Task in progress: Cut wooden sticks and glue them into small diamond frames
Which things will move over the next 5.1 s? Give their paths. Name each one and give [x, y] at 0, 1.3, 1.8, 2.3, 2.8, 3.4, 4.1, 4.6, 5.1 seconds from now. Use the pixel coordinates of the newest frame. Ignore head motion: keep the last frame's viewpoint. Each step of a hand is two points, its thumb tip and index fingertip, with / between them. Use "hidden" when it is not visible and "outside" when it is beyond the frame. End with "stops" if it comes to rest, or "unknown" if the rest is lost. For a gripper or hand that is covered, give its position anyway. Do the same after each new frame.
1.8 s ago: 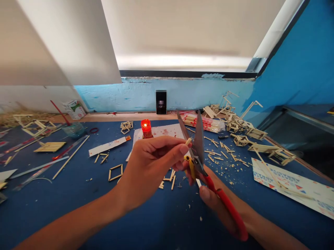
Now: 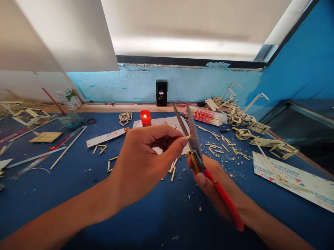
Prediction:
red and yellow scissors: [197, 157] [199, 157] [203, 152] [200, 154] [198, 156] [196, 156] [200, 152] [198, 158] [197, 164]
left hand: [191, 140]/[190, 146] [193, 136]/[191, 151] [185, 144]/[183, 142] [179, 147]/[177, 146] [182, 155]/[180, 148] [183, 152]/[181, 152] unknown
right hand: [191, 173]/[194, 177] [191, 173]/[196, 175] [195, 166]/[198, 172] [192, 168]/[194, 173] [196, 172]/[189, 174] [189, 170]/[192, 180] [191, 170]/[197, 171] [189, 176]/[193, 175] [193, 188]/[179, 163]

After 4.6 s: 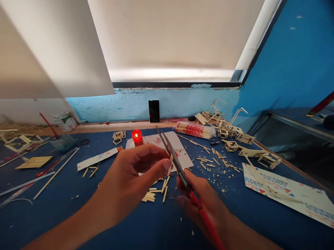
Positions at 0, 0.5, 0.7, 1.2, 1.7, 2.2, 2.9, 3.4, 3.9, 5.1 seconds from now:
red and yellow scissors: [183, 178] [177, 184] [178, 184] [179, 183] [176, 183] [192, 165] [173, 170] stops
short wooden stick: [171, 162] [172, 161] [172, 161] [173, 161] [172, 162] [168, 168] [110, 153] [100, 157] [110, 162] [143, 200]
short wooden stick: [110, 194] [110, 194] [110, 194] [110, 194] [110, 194] [110, 194] [110, 194] [108, 204] [112, 208] [144, 193]
left hand: [168, 160]/[175, 164] [172, 168]/[174, 175] [173, 167]/[173, 176] [176, 169]/[172, 176] [176, 169]/[173, 175] [169, 174]/[171, 171] [111, 153]/[113, 152] [105, 152]/[104, 150] [116, 158]/[112, 156] [151, 200]/[147, 192]
right hand: [174, 197]/[180, 195] [177, 210]/[167, 184] [180, 208]/[170, 185] [175, 197]/[183, 208] [174, 199]/[177, 205] [187, 167]/[202, 177] [122, 193]/[122, 194] [112, 199]/[114, 203] [119, 203]/[121, 206] [150, 193]/[149, 194]

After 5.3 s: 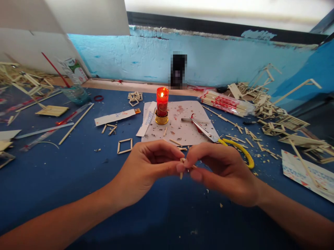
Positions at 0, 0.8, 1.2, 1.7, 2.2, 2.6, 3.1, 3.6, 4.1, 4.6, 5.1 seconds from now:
short wooden stick: [182, 169] [181, 168] [181, 168] [178, 164] [187, 167] [183, 158] [182, 161] [182, 161] [181, 160] [180, 158] [181, 161]
short wooden stick: [189, 164] [186, 162] [186, 161] [193, 153] [202, 158] [193, 157] [187, 159] [186, 159] [190, 160] [193, 156] [186, 159]
left hand: [190, 168]/[185, 159] [190, 168]/[188, 157] [191, 169]/[188, 159] [186, 156]/[183, 146] [194, 168]/[184, 164] [192, 168]/[186, 163] [194, 174]/[186, 163] [192, 175]/[186, 163] [190, 173]/[186, 163] [190, 166]/[184, 158] [190, 174]/[185, 158]
right hand: [189, 178]/[184, 168] [189, 161]/[190, 164] [190, 161]/[192, 163] [196, 160]/[194, 155] [209, 163]/[208, 160] [194, 162]/[195, 159] [190, 163]/[191, 163] [191, 162]/[191, 162] [196, 172]/[189, 168] [193, 159]/[189, 152] [189, 162]/[191, 164]

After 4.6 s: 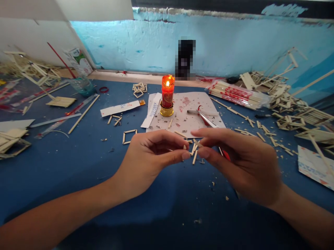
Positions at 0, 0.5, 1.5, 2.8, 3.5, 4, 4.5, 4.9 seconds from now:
red and yellow scissors: [214, 126] [214, 126] [214, 126] [214, 126] [214, 126] [214, 126] [214, 126] [226, 133]
short wooden stick: [185, 148] [186, 151] [186, 152] [187, 154] [187, 153] [181, 143] [188, 146] [197, 150]
short wooden stick: [200, 145] [192, 149] [190, 149] [192, 149] [191, 149] [195, 146] [198, 142] [212, 137]
left hand: [195, 157]/[190, 147] [195, 165]/[191, 147] [196, 165]/[191, 149] [198, 168]/[191, 149] [197, 168]/[190, 146] [188, 145]/[189, 136] [207, 147]/[225, 144] [225, 130]/[224, 149]
right hand: [199, 149]/[195, 142] [194, 153]/[197, 154] [195, 152]/[196, 153] [198, 151]/[199, 153] [196, 153]/[195, 153] [198, 151]/[197, 150] [207, 145]/[219, 146] [235, 145]/[244, 148]

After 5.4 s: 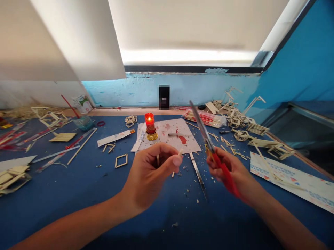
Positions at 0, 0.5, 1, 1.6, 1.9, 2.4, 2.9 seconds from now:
red and yellow scissors: [209, 146] [203, 176] [197, 178] [195, 179] [193, 174] [196, 182] [195, 182]
short wooden stick: [158, 160] [164, 164] stops
short wooden stick: [180, 153] [193, 159] [192, 158] [188, 156] [186, 157] stops
left hand: [189, 155]/[182, 164] [201, 161]/[191, 174] [204, 158]/[187, 180] [199, 157]/[185, 178] [193, 157]/[180, 176] [188, 155]/[181, 180] [191, 156]/[181, 179]
right hand: [206, 166]/[209, 165] [205, 210]/[190, 182] [193, 216]/[183, 183] [192, 209]/[181, 192] [182, 195]/[191, 206] [176, 211]/[171, 192] [179, 220]/[177, 182]

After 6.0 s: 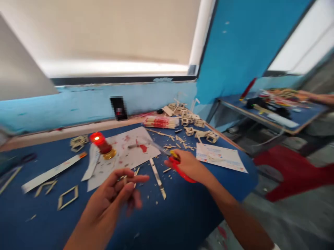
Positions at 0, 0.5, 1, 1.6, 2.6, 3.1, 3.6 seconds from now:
red and yellow scissors: [176, 160] [180, 203] [171, 224] [174, 224] [182, 183] [178, 195] [176, 225]
short wooden stick: [125, 180] [128, 223] [119, 231] [126, 222] [138, 195] [141, 187] [148, 212]
left hand: [142, 185]/[133, 183] [135, 211]/[103, 242] [129, 215]/[103, 239] [135, 217]/[118, 224] [146, 196]/[151, 200] [138, 192]/[140, 191] [144, 213]/[145, 220]
right hand: [165, 162]/[172, 163] [185, 249]/[177, 202] outside/[178, 241] [162, 249]/[184, 245] [174, 193]/[175, 208] [182, 216]/[172, 225] outside/[164, 231]

